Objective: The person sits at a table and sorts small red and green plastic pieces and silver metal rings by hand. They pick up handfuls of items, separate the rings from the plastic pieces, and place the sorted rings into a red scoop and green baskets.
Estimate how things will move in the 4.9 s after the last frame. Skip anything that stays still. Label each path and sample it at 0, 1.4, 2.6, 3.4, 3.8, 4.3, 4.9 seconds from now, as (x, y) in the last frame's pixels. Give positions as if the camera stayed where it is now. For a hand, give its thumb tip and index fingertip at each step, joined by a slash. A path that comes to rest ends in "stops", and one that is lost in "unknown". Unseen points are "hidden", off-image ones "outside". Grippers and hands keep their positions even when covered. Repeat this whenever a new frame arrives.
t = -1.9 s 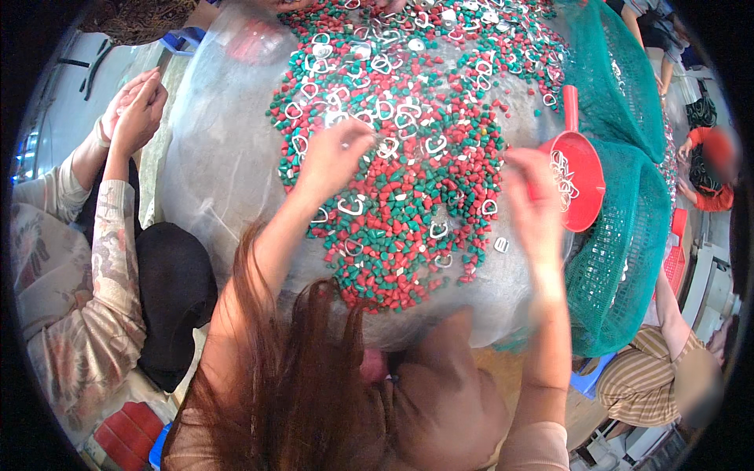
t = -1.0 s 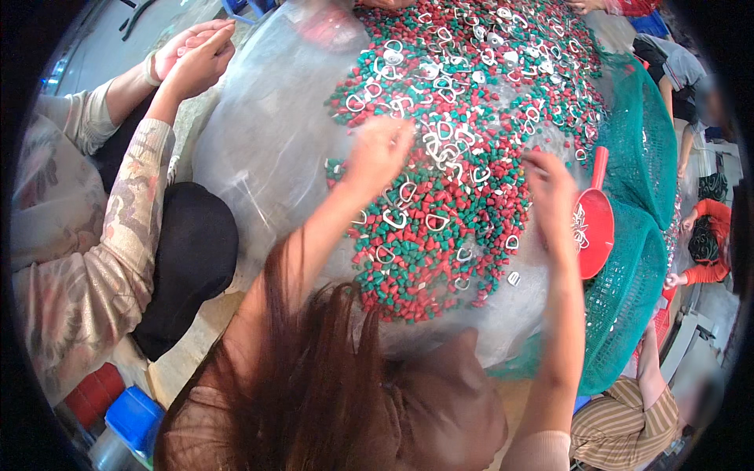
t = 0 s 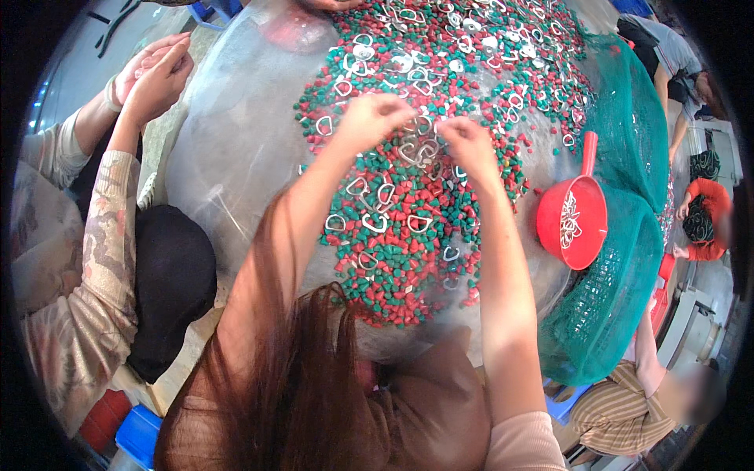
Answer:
bunch of silver D-rings: hidden hidden (302, 106) (402, 149) (356, 143) (411, 157) (378, 156)
left hand: (406, 115)/(405, 115) (404, 95)/(393, 87) (290, 81)/(310, 79) (387, 120)/(412, 122) (351, 107)/(366, 110) (431, 146)/(433, 143) (378, 115)/(398, 125)
right hand: (437, 126)/(437, 129) (456, 162)/(458, 147) (406, 112)/(414, 104) (384, 157)/(381, 134) (430, 159)/(436, 142) (446, 148)/(447, 140) (447, 128)/(453, 124)

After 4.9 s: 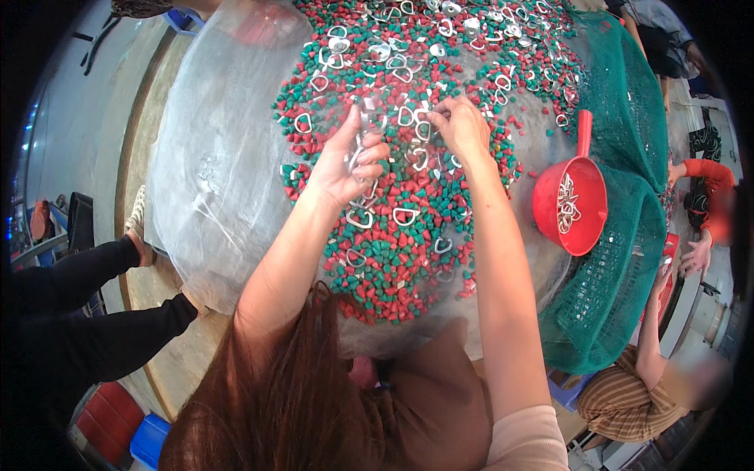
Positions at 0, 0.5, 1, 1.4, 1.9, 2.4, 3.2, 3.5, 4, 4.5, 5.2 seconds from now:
bunch of silver D-rings: (358, 151) (371, 162) (397, 144) (409, 150) (441, 167) hidden hidden hidden hidden hidden hidden
left hand: (354, 109)/(377, 117) (384, 124)/(393, 133) (417, 148)/(419, 140) (418, 158)/(413, 148) (447, 159)/(446, 147) (502, 222)/(509, 207) (215, 247)/(225, 230) (239, 252)/(246, 241) (358, 200)/(359, 185) (347, 177)/(349, 157) (320, 189)/(333, 176)
right hand: (431, 116)/(437, 111) (439, 129)/(442, 125) (474, 148)/(477, 145) (474, 162)/(475, 156) (486, 152)/(456, 140) (497, 187)/(481, 160) (621, 173)/(596, 156) (464, 211)/(461, 197) (379, 180)/(382, 170) (416, 180)/(415, 168) (462, 259)/(462, 253)

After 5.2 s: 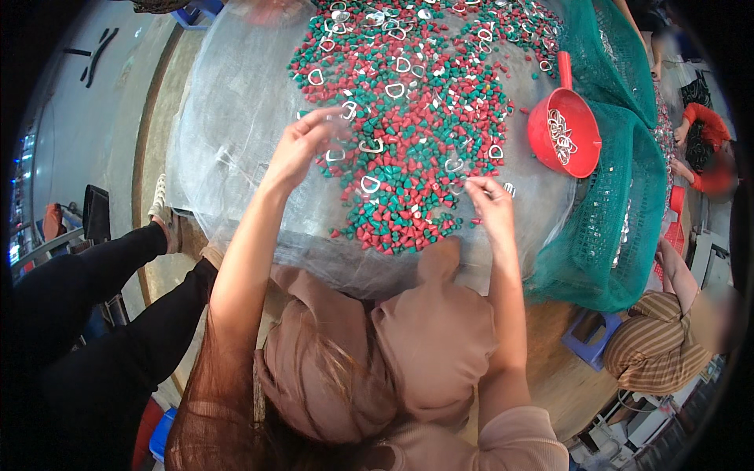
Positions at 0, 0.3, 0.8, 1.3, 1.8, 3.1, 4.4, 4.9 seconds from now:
bunch of silver D-rings: hidden (442, 175) (407, 158) (398, 164) (399, 163) hidden hidden hidden
left hand: (332, 121)/(343, 114) (369, 190)/(364, 181) (329, 159)/(327, 148) (380, 152)/(388, 139) (395, 137)/(396, 125) (348, 114)/(362, 117) (336, 131)/(331, 111) (360, 116)/(347, 87)
right hand: (468, 187)/(467, 183) (452, 164)/(445, 165) (415, 139)/(403, 143) (399, 133)/(384, 136) (408, 134)/(389, 138) (482, 151)/(481, 147) (467, 69)/(471, 49) (594, 30)/(601, 27)

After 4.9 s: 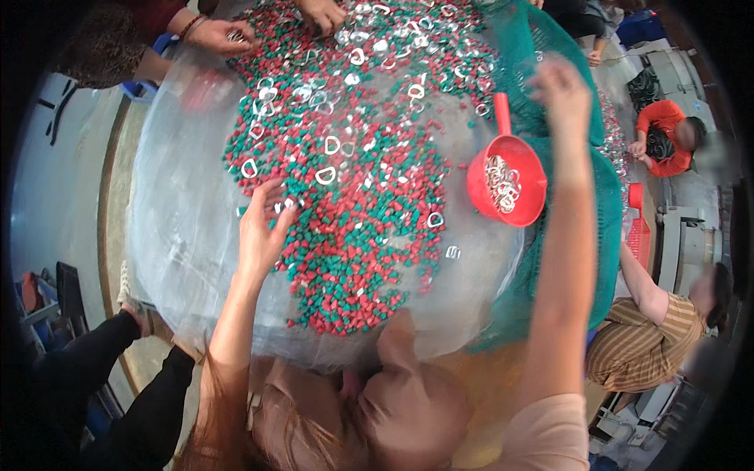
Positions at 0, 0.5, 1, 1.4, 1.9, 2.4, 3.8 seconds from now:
bunch of silver D-rings: hidden hidden hidden (299, 163) (304, 177) (310, 193) (272, 219)
left hand: (292, 211)/(277, 181) (323, 178)/(324, 162) (323, 135)/(317, 137) (304, 144)/(311, 144) (341, 185)/(341, 175) (300, 160)/(309, 169) (272, 190)/(282, 189)
right hand: (532, 69)/(539, 62) (358, 177)/(363, 161) (346, 151)/(349, 145) (404, 154)/(399, 155) (411, 212)/(417, 214) (445, 189)/(444, 187) (532, 103)/(524, 103)

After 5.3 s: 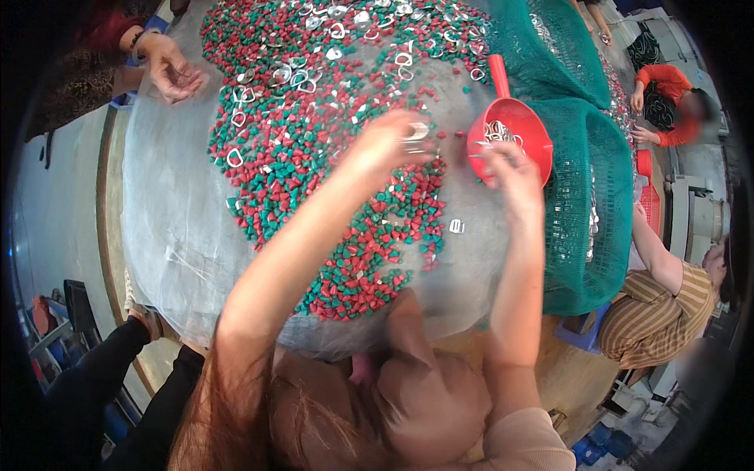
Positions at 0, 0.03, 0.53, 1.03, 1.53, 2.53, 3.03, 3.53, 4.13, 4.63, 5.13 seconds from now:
bunch of silver D-rings: (416, 137) (450, 136) hidden hidden hidden hidden hidden hidden hidden hidden hidden
round silver metal disc: hidden hidden hidden hidden (277, 195) (277, 195) (277, 195) (277, 195) (277, 195) (277, 195) (248, 208)
left hand: (394, 126)/(406, 126) (438, 121)/(448, 122) (309, 94)/(309, 85) (305, 81)/(296, 76) (271, 151)/(273, 148) (292, 130)/(291, 121) (370, 132)/(374, 100) (317, 138)/(324, 126) (219, 149)/(215, 138) (280, 179)/(271, 166) (263, 188)/(261, 184)
right hand: (474, 153)/(475, 150) (498, 149)/(499, 146) (422, 106)/(428, 85) (309, 72)/(321, 68) (400, 141)/(388, 128) (406, 112)/(396, 104) (384, 117)/(380, 118) (505, 141)/(491, 153) (407, 53)/(407, 30) (311, 74)/(307, 62) (316, 97)/(319, 86)

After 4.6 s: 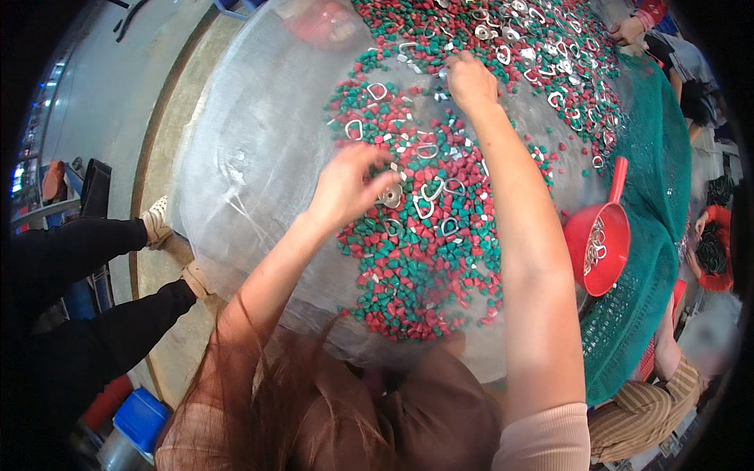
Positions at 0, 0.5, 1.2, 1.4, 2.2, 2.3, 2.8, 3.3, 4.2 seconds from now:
round silver metal disc: (390, 194) (352, 195) (471, 197) (624, 231) hidden hidden hidden hidden hidden
silver D-ring: (377, 91) (377, 91) (377, 91) (377, 91) (377, 91) (377, 91) (383, 92) (404, 137) hidden
bunch of silver D-rings: (428, 198) (428, 198) (428, 198) (428, 198) (428, 198) (428, 198) (428, 198) (428, 198) (427, 179)
left hand: (393, 177)/(387, 157) (376, 180)/(373, 173) (406, 190)/(414, 169) (360, 165)/(366, 147) (333, 111)/(336, 98) (349, 104)/(349, 89) (378, 82)/(384, 87) (425, 153)/(412, 142) (443, 187)/(443, 180)
right hand: (452, 79)/(451, 64) (450, 106)/(457, 95) (459, 206)/(466, 188) (610, 238)/(630, 224) (654, 323)/(664, 324) (649, 303)/(663, 299) (491, 164)/(496, 161) (519, 208)/(529, 210) (528, 241)/(525, 235)

